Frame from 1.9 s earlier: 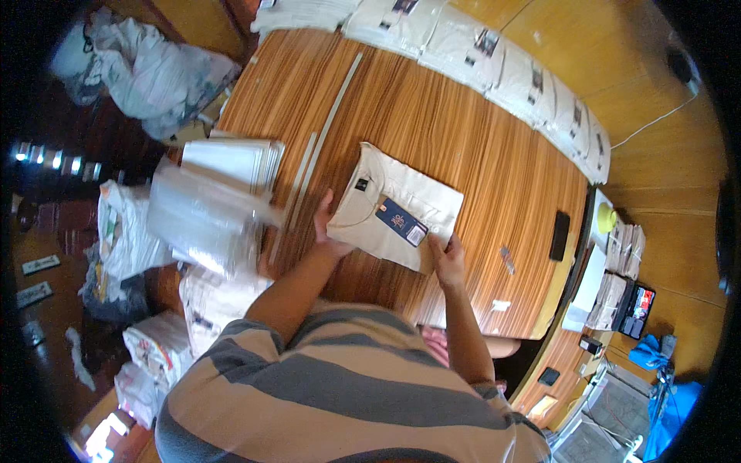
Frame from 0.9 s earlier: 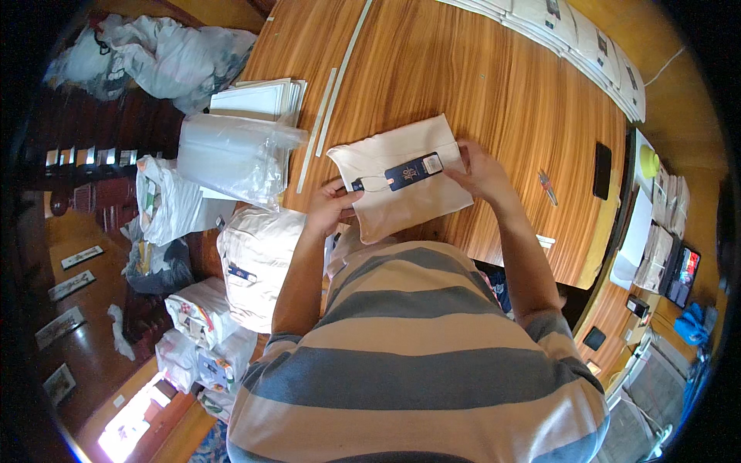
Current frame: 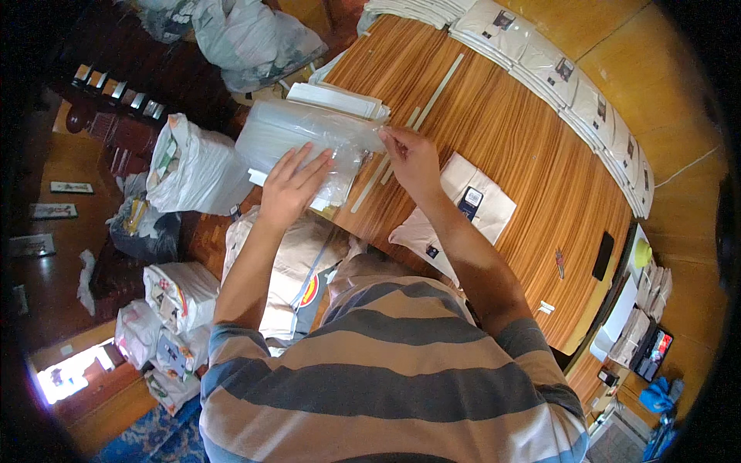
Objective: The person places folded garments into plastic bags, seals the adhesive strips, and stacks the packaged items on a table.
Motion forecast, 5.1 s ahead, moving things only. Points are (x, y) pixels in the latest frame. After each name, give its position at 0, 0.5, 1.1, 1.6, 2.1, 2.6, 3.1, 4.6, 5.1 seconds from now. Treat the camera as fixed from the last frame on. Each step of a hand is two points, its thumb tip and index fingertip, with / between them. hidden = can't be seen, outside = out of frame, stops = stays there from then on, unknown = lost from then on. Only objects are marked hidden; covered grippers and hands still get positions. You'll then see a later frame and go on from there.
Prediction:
clear plastic garment bag: (318, 145) (402, 103) (424, 107) (498, 131) (563, 163) (543, 190) (510, 190) (486, 157) (488, 156)
bundle of clear plastic bags: (303, 148) (389, 127) (405, 134) (417, 121) (306, 134) (314, 149) stops
left hand: (318, 180)/(328, 160) (367, 152)/(345, 126) (410, 186)/(365, 124) (396, 155)/(371, 122) (289, 162)/(312, 144) (415, 161)/(475, 188) (527, 174)/(527, 171) (452, 150)/(447, 145) (444, 153)/(441, 151)
right hand: (382, 133)/(382, 129) (400, 49)/(409, 47) (441, 60)/(442, 59) unknown

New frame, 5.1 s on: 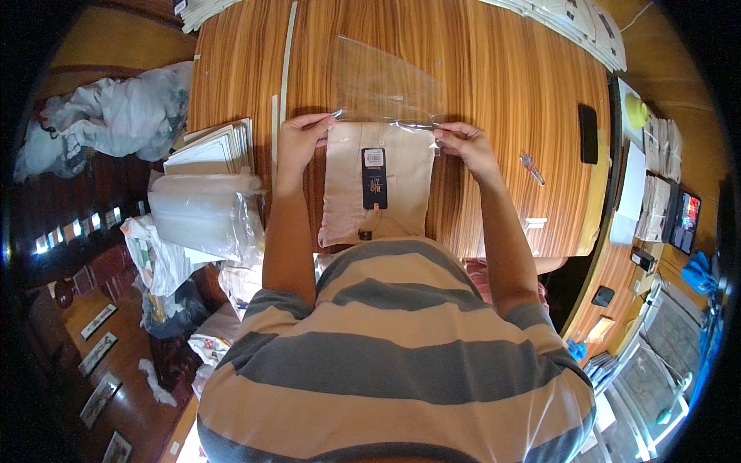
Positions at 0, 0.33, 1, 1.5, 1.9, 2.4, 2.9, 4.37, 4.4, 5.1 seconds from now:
folded cream T-shirt with navy tag: (377, 183) (377, 183) (377, 183) (374, 184) (384, 181) (386, 182) (384, 185) (370, 151) (370, 152) (372, 174)
clear plastic garment bag: (387, 88) (380, 99) (382, 115) (372, 154) (378, 159) (383, 166) (382, 171) (370, 152) (370, 152) (377, 182)
left hand: (332, 118)/(331, 115) (331, 145)/(328, 143) (338, 165)/(338, 150) (333, 208)/(326, 193) (353, 215)/(342, 204) (344, 247)/(341, 244) (343, 219)/(330, 211) (409, 215)/(411, 197) (410, 212)/(412, 193) (382, 240)/(396, 216)
right hand: (437, 132)/(437, 129) (430, 145)/(432, 150) (418, 169)/(425, 155) (422, 204)/(427, 193) (434, 186)/(446, 169) (442, 229)/(444, 227) (444, 203)/(450, 192) (442, 202)/(437, 204) (432, 203)/(428, 207) (417, 202)/(410, 200)

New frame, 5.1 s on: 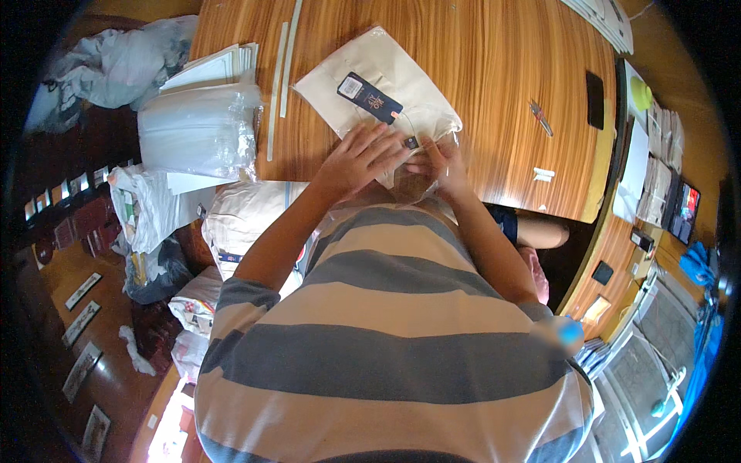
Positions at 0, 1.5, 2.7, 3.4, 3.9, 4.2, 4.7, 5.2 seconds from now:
folded cream T-shirt with navy tag: (377, 104) (433, 66) stops
clear plastic garment bag: (382, 111) (416, 71) (427, 77) (427, 80) (426, 77) (428, 83) (430, 85) (431, 98)
left hand: (383, 173)/(401, 144) (460, 117)/(479, 103) (467, 126)/(498, 119) (460, 129)/(488, 118) (462, 129)/(486, 117) (463, 130)/(486, 119) (461, 132)/(487, 122) (404, 165)/(427, 137)
right hand: (422, 136)/(415, 136) (468, 141)/(472, 128) (475, 164)/(479, 149) (464, 182)/(465, 171) (441, 172)/(444, 165) (438, 186)/(442, 176) (427, 197)/(422, 182) (458, 199)/(459, 163)

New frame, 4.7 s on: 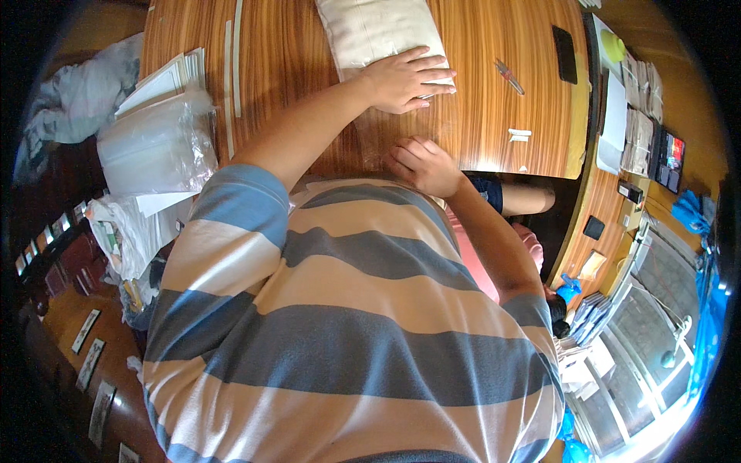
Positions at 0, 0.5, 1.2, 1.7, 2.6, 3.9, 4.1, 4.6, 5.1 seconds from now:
folded cream T-shirt with navy tag: (384, 39) (384, 39) (394, 59) (394, 58) (395, 43) (395, 43) (395, 43) (388, 73) (386, 20)
clear plastic garment bag: (388, 58) (390, 71) (389, 65) (386, 62) (380, 50) (382, 64) (382, 64) (386, 77) (384, 26)
left hand: (427, 102)/(454, 88) (371, 144)/(391, 112) (339, 84)/(344, 89) (333, 78)/(330, 80) (376, 95)/(380, 59) (391, 79)/(381, 43) (396, 81)/(385, 45) (336, 63)/(320, 57) (329, 24)/(339, 22)
right hand: (401, 174)/(393, 159) (434, 171)/(429, 134) (442, 82)/(439, 91) (443, 76)/(443, 83) (396, 72)/(409, 61) (379, 61)/(396, 33) (378, 62)/(397, 32) (432, 83)/(435, 77) (387, 93)/(383, 74)

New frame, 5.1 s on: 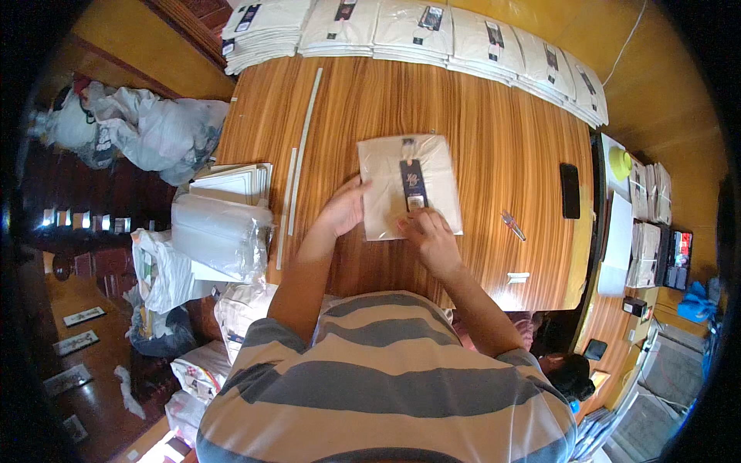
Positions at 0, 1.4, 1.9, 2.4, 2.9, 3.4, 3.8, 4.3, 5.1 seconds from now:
folded cream T-shirt with navy tag: (409, 186) (343, 20) (350, 5) (350, 5) hidden hidden hidden hidden hidden
clear plastic garment bag: (409, 186) (344, 21) (350, 5) (350, 5) hidden hidden hidden hidden hidden
folded cream T-shirt with navy tag: (271, 16) (271, 16) (272, 12) (267, 17) (311, 29) (383, 198) (389, 229) stops
left hand: (368, 178)/(378, 172) (370, 213)/(352, 190) (325, 53)/(330, 51) (303, 31)/(316, 24) (281, 48)/(283, 29) (334, 203)/(357, 190) (363, 257)/(345, 244) (360, 256)/(347, 240) (327, 278)/(321, 272)
right hand: (406, 243)/(404, 227) (369, 22)/(390, 9) (312, 11)/(319, 14) (289, 3)/(299, 6) (345, 24)/(362, 20) (434, 205)/(438, 194) (394, 270)/(409, 252) (408, 225)/(407, 212) (439, 230)/(453, 219)

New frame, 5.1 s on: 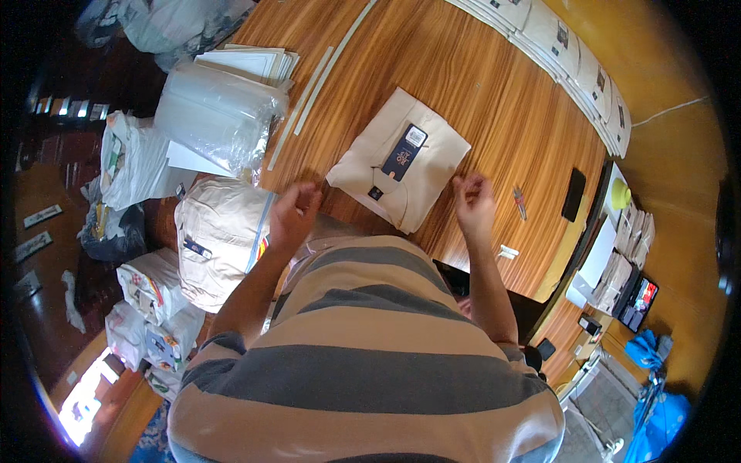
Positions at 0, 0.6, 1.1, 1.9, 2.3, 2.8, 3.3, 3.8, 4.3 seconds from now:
bundle of clear plastic bags: (218, 119) (218, 119) (218, 119) (295, 103) (298, 94) (304, 88) (305, 87) (293, 88) (297, 89)
folded cream T-shirt with navy tag: (399, 160) (401, 156) (352, 160) stops
left hand: (323, 192)/(317, 184) (346, 183)/(334, 189) (239, 175)/(238, 134) (295, 140)/(279, 107) (306, 148)/(262, 75) (316, 145)/(273, 74) (318, 145)/(273, 75) (315, 144)/(268, 74) (326, 150)/(263, 75)
right hand: (456, 178)/(470, 174) (433, 210)/(436, 213) (323, 134)/(324, 123) (325, 62)/(344, 61) (340, 59)/(356, 57) (352, 47)/(372, 46) (348, 55)/(366, 53) (355, 18)/(357, 18) (354, 3)/(364, 13)

